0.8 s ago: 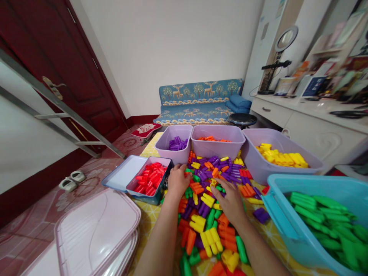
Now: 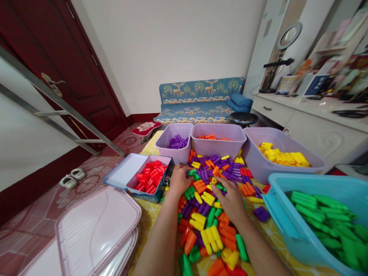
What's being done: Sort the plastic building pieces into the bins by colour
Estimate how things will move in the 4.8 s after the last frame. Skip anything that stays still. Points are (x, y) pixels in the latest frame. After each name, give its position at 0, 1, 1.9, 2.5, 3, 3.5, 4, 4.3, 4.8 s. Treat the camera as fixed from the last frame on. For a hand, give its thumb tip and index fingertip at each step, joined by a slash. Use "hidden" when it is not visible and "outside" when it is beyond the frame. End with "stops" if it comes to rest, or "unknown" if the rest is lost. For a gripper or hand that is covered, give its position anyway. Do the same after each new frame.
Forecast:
purple plastic building piece: hidden hidden hidden hidden hidden (208, 174) (181, 144) (178, 131) hidden
left hand: (191, 178)/(192, 170) (205, 179)/(197, 168) (208, 177)/(208, 167) (207, 184)/(202, 170) (200, 177)/(201, 177) (209, 179)/(209, 169) (177, 153)/(180, 143) (187, 154)/(172, 135) (202, 175)/(202, 169)
right hand: (213, 185)/(214, 178) (211, 164)/(216, 155) (221, 169)/(216, 164) (218, 174)/(221, 169) (209, 189)/(206, 179) (210, 177)/(211, 176) (209, 176)/(208, 174) (209, 177)/(207, 175) (219, 173)/(216, 172)

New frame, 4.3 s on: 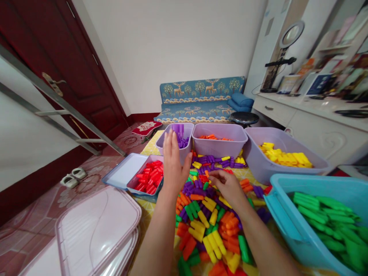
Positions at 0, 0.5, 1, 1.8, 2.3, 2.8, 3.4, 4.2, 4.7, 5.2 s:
purple plastic building piece: hidden hidden hidden (210, 170) (209, 176) (177, 144) hidden hidden hidden hidden
orange plastic building piece: hidden hidden hidden hidden hidden (206, 189) (206, 189) (208, 176) (190, 160) (208, 175)
left hand: (188, 155)/(173, 135) (203, 175)/(203, 169) (196, 193)/(201, 183) (211, 179)/(209, 166) (215, 183)/(219, 170) (183, 153)/(171, 143) (197, 165)/(195, 155) (208, 182)/(212, 175) (195, 164)/(195, 158) (212, 181)/(209, 184)
right hand: (210, 177)/(208, 175) (220, 174)/(218, 173) (219, 194)/(212, 187) (217, 171)/(214, 168) (212, 173)/(215, 170) (212, 173)/(212, 171) (219, 172)/(219, 169) (211, 181)/(209, 170) (210, 177)/(210, 169) (211, 178)/(209, 172)

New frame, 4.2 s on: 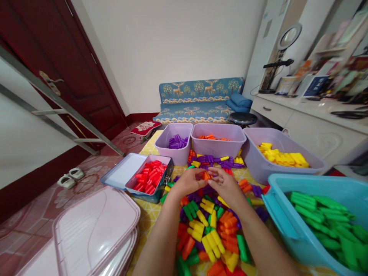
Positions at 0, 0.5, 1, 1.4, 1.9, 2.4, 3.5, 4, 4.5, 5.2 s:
orange plastic building piece: (206, 176) (189, 160) (207, 175) (209, 175) (213, 162) hidden hidden hidden hidden hidden
orange plastic building piece: hidden hidden hidden hidden hidden hidden (211, 173) (213, 170) (214, 196) hidden
left hand: (207, 182)/(211, 175) (193, 164)/(194, 158) (211, 181)/(208, 184) (205, 174)/(203, 178) (198, 170)/(199, 171) (200, 179)/(202, 165) (202, 183)/(208, 175) (203, 183)/(205, 180) (203, 183)/(205, 177) (208, 187)/(211, 172)
right hand: (209, 181)/(207, 170) (209, 176)/(209, 169) (210, 178)/(208, 172) (210, 180)/(209, 174) (218, 175)/(218, 166) (217, 180)/(218, 168) (208, 188)/(207, 177) (214, 172)/(218, 172) (212, 185)/(209, 181) (213, 186)/(217, 172)

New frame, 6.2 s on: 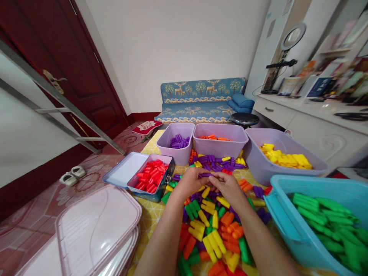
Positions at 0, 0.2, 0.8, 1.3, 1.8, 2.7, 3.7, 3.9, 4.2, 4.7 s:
purple plastic building piece: (205, 176) (203, 175) (173, 139) hidden hidden hidden hidden hidden hidden hidden
purple plastic building piece: hidden hidden hidden hidden hidden (209, 173) (191, 156) hidden hidden hidden
left hand: (209, 179)/(214, 177) (205, 173)/(208, 172) (186, 156)/(176, 141) (203, 196)/(204, 180) (209, 193)/(211, 175) (212, 180)/(213, 167) (192, 164)/(189, 154) (193, 162)/(186, 147) (197, 188)/(196, 175) (205, 194)/(208, 176)
right hand: (209, 178)/(208, 180) (206, 184)/(206, 174) (207, 185)/(205, 181) (216, 190)/(214, 181) (216, 193)/(210, 175) (212, 176)/(210, 169) (210, 182)/(208, 179) (210, 181)/(208, 178) (217, 183)/(218, 177) (213, 190)/(210, 173)

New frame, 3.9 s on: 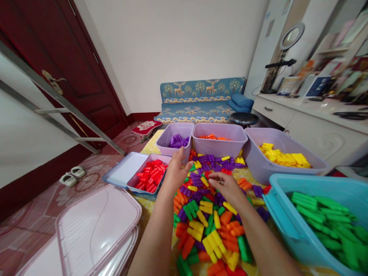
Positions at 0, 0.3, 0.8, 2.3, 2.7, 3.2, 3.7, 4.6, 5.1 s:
green plastic building piece: hidden (211, 185) (213, 186) (300, 167) hidden hidden hidden hidden hidden
green plastic building piece: hidden hidden hidden (196, 173) (197, 175) (211, 172) (350, 178) hidden hidden
left hand: (192, 162)/(185, 147) (197, 187)/(196, 174) (204, 193)/(208, 175) (194, 177)/(195, 169) (196, 177)/(199, 172) (214, 178)/(210, 178) (209, 177)/(209, 174) (201, 197)/(201, 183) (203, 194)/(204, 179)
right hand: (209, 181)/(208, 178) (217, 182)/(217, 176) (212, 189)/(209, 173) (304, 171)/(297, 157) (348, 184)/(319, 158) (212, 175)/(211, 175) (332, 171)/(306, 157) (213, 193)/(210, 176) (215, 183)/(214, 171)

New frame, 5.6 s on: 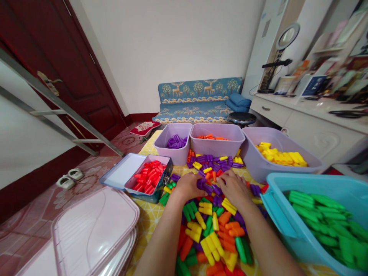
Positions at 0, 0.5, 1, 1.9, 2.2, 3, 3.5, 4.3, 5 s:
red plastic building piece: (220, 173) (220, 174) (210, 171) hidden hidden hidden hidden hidden hidden
purple plastic building piece: hidden hidden hidden hidden (202, 183) (188, 152) hidden hidden hidden
purple plastic building piece: hidden hidden hidden hidden hidden hidden (208, 174) (183, 148) hidden
left hand: (206, 195)/(204, 183) (208, 191)/(206, 180) (214, 176)/(213, 172) (191, 168)/(191, 162) (202, 190)/(205, 181) (187, 154)/(184, 150) (204, 169)/(202, 160) (189, 160)/(183, 148) (203, 190)/(204, 179)
right hand: (219, 178)/(219, 179) (218, 173)/(216, 172) (211, 175)/(211, 170) (211, 185)/(209, 179) (211, 192)/(206, 180) (210, 180)/(207, 174) (212, 174)/(209, 169) (211, 175)/(208, 173) (225, 192)/(222, 184)

